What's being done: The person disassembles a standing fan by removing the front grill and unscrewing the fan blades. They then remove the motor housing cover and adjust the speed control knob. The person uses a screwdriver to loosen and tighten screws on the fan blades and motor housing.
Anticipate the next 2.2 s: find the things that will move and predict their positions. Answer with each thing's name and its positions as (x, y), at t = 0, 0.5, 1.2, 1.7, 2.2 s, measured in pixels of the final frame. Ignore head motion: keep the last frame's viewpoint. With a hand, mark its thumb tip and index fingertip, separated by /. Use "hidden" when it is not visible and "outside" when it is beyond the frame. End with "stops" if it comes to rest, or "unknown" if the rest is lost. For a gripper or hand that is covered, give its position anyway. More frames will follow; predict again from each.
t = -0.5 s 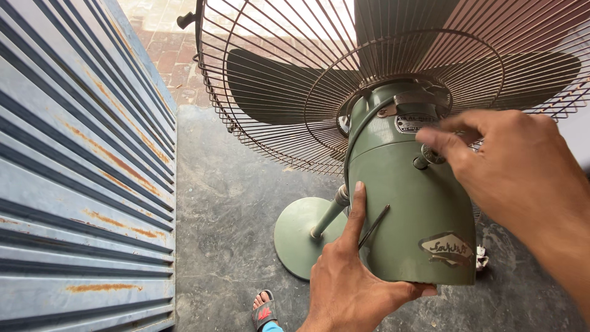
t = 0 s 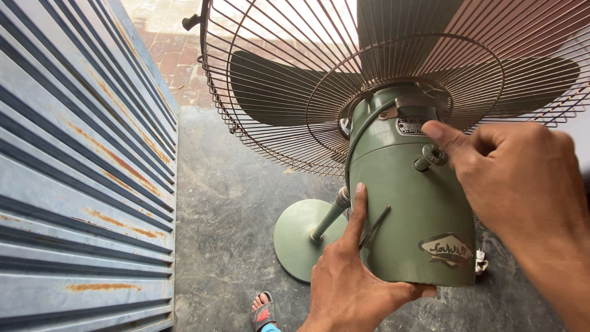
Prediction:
right hand: (426, 142)/(456, 153) (423, 150)/(455, 168) (418, 156)/(432, 135) (420, 146)/(457, 147) (417, 144)/(457, 197)

